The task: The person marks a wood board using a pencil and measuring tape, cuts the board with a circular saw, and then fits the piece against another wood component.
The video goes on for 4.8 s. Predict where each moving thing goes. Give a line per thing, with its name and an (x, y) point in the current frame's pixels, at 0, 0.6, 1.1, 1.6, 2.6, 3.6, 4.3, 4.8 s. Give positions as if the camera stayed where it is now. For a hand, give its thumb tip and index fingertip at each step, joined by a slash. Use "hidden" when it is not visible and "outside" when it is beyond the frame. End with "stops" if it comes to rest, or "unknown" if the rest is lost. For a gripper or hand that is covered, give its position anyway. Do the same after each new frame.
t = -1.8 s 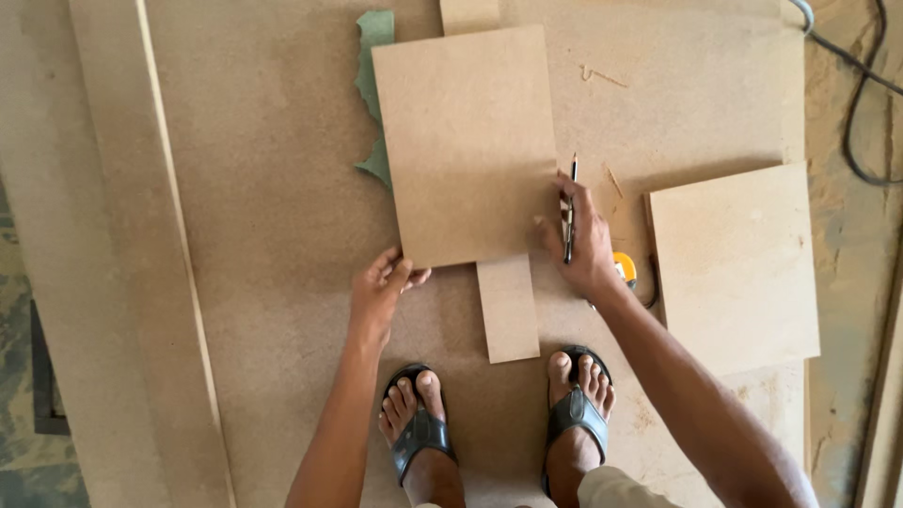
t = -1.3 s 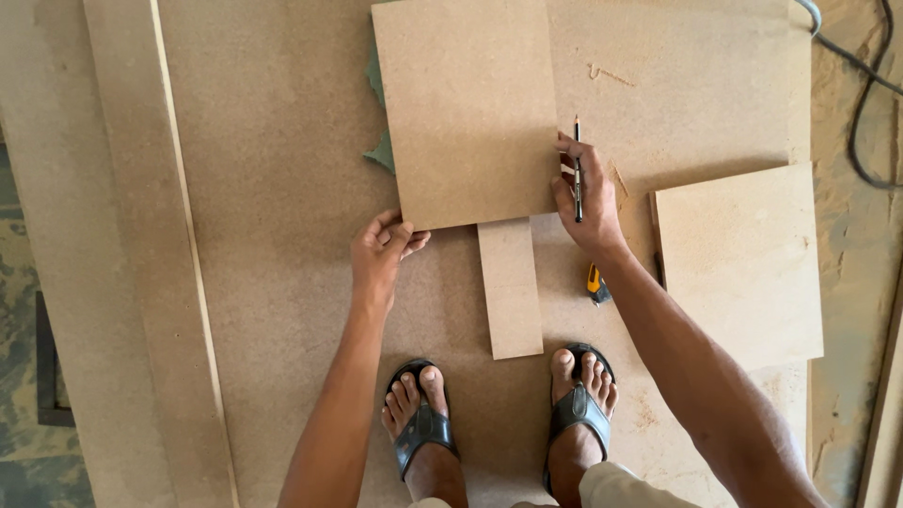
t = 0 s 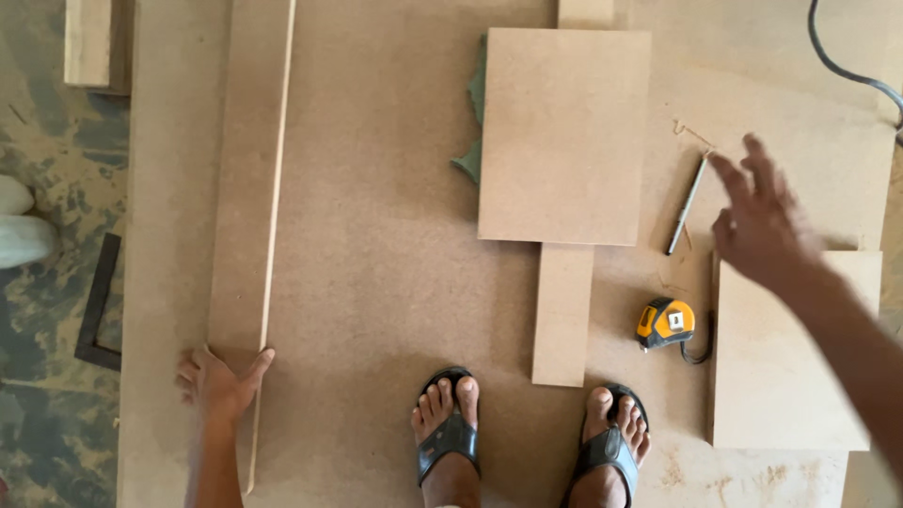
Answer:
long MDF plank: (248, 198) (444, 179) (499, 142) (522, 126) (506, 158) (492, 169) (480, 178) (475, 184)
left hand: (272, 350)/(187, 339) (456, 242)/(452, 264) (469, 183)/(455, 147) (515, 106)/(505, 55) (519, 110)/(518, 66) (516, 116)/(514, 72) stops
right hand: (726, 214)/(716, 155) (458, 214)/(470, 213) (520, 286)/(530, 314) (529, 293)/(539, 303) (542, 241)/(555, 223) stops

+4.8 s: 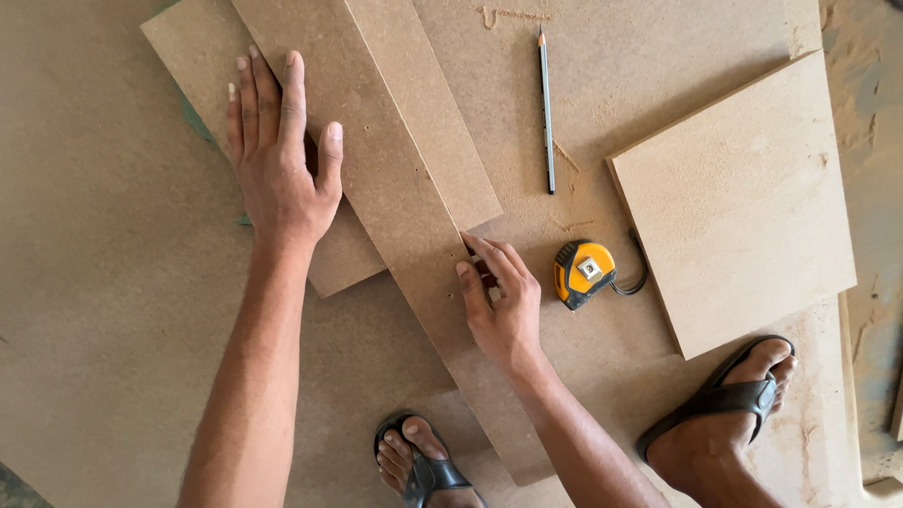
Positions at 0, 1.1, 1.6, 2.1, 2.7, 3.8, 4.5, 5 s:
long MDF plank: (365, 148) (386, 155) stops
green circular saw: hidden hidden hidden outside outside (602, 256) (588, 242) (583, 214)
yellow and black tape measure: (584, 272) (584, 272) (584, 272) (584, 272) (607, 374) (614, 435) stops
left hand: (335, 119)/(292, 56) (373, 101)/(334, 37) (366, 88)/(322, 17) (383, 98)/(344, 30) (589, 402)/(618, 349) (397, 92)/(360, 31) (393, 96)/(362, 31) (392, 101)/(359, 34)
right hand: (461, 264)/(466, 234) outside unknown

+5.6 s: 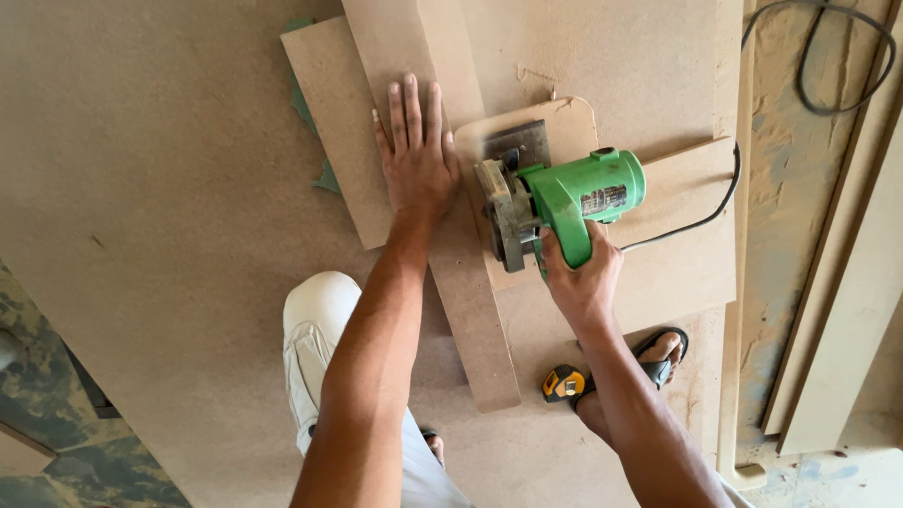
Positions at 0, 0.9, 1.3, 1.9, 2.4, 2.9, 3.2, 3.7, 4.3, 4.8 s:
green circular saw: (556, 198) (545, 131) (541, 96) (545, 83) (530, 72) (534, 38) (532, 13) outside outside outside
left hand: (443, 133)/(433, 85) (446, 127)/(432, 79) (446, 126)/(431, 75) (450, 137)/(436, 85) (450, 135)/(437, 86) (450, 135)/(438, 88) (451, 134)/(438, 86) (455, 133)/(443, 86) (455, 123)/(448, 72) (456, 110)/(444, 61)
right hand: (548, 228)/(556, 233) (537, 159)/(548, 175) (531, 117)/(541, 132) (527, 97)/(541, 117) (525, 75)/(530, 95) (523, 41)/(527, 67) (519, 13)/(527, 41) outside outside outside

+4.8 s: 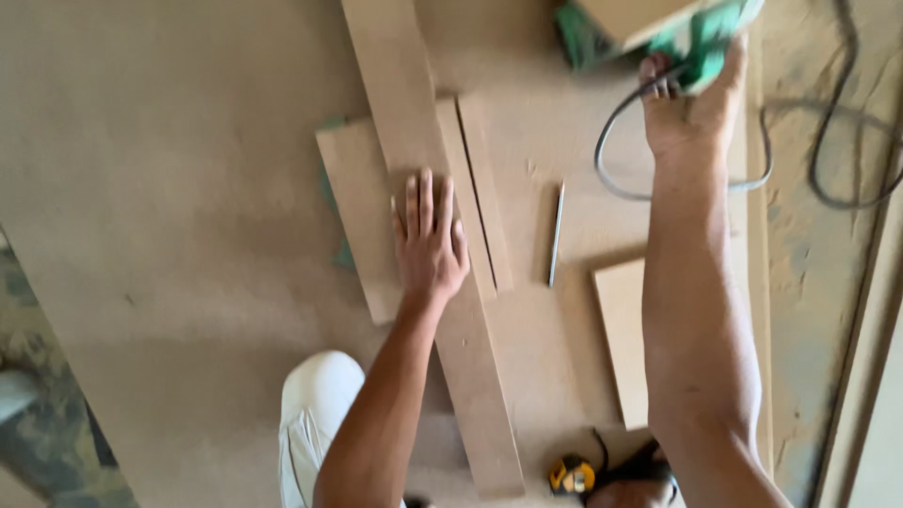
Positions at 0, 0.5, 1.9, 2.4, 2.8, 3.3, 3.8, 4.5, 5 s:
rectangular MDF board: (406, 209) (406, 209) (406, 209) (406, 209) (406, 209) (406, 209) (406, 209) (351, 148) (347, 284)
long MDF plank: (425, 212) (425, 212) (425, 212) (440, 192) (463, 217) (303, 261) (248, 318) (121, 493) (121, 493)
green circular saw: (663, 31) hidden (645, 52) stops
thin MDF offcut strip: (487, 192) (470, 188) (849, 129) stops
left hand: (454, 222)/(443, 181) (436, 210)/(428, 171) (448, 182)/(435, 137) (443, 195)/(425, 150) (415, 334)/(403, 301) (312, 347)/(319, 363) (270, 428)/(284, 440) (327, 291)/(326, 267) (269, 312)/(298, 276)
right hand: (735, 47)/(692, 48) (476, 227)/(501, 191) (810, 256)/(827, 250) (474, 368)/(493, 356) (482, 376)/(491, 391) (372, 416)/(385, 408) (530, 321)/(547, 299) (484, 168)/(479, 158) (398, 345)/(391, 317)

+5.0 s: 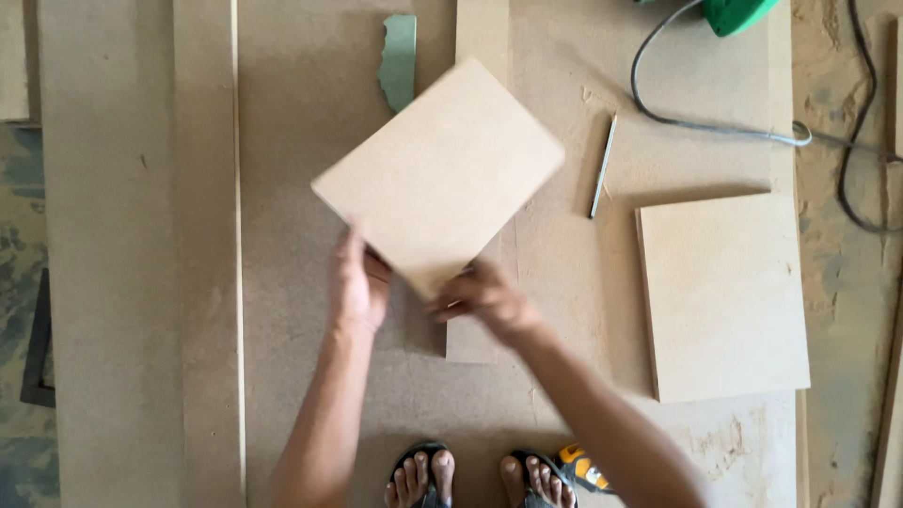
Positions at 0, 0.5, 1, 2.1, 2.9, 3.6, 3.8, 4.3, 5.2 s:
rectangular MDF board: (439, 176) (430, 225) (451, 260) (428, 353) (404, 364) (455, 297) (470, 294) (521, 367) (399, 367)
left hand: (335, 220)/(365, 208) (334, 252)/(332, 257) (373, 258)/(375, 260) (336, 217)/(365, 244) (340, 224)/(386, 237) (319, 220)/(344, 236) (345, 288)/(358, 260) (533, 476)/(514, 350) (317, 275)/(366, 277)
right hand: (450, 286)/(444, 266) (592, 287)/(560, 266) (584, 417)/(586, 392) (473, 454)/(475, 400) outside/(425, 370) (557, 306)/(551, 285) (593, 260)/(585, 251) (571, 264)/(535, 261) (495, 432)/(452, 362)

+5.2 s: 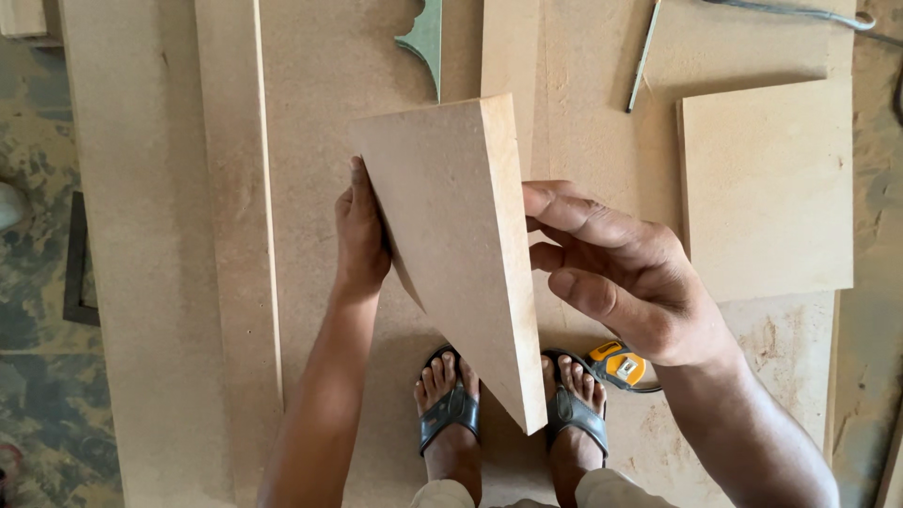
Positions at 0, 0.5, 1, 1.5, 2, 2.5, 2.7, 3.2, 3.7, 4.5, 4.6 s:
rectangular MDF board: (454, 240) (471, 210) (479, 155) (465, 188) (496, 189) (504, 175) (509, 183) (466, 209) (425, 231) (443, 241) (443, 243)
left hand: (353, 163)/(402, 170) (349, 168)/(391, 178) (359, 181)/(342, 162) (365, 254)/(341, 202) (384, 227)/(369, 201) (389, 215)/(365, 187) (381, 256)/(361, 220) (349, 215)/(327, 183) (348, 145)/(342, 116) (356, 147)/(358, 122) (356, 147)/(357, 122)
right hand: (568, 288)/(529, 206) (598, 231)/(559, 172) (629, 159)/(621, 134) (598, 228)/(582, 208) (643, 218)/(623, 200) (649, 168)/(624, 159) (685, 189)/(615, 168) (576, 267)/(603, 259) (488, 372)/(536, 350) (483, 339)/(530, 325) (481, 342)/(530, 326)

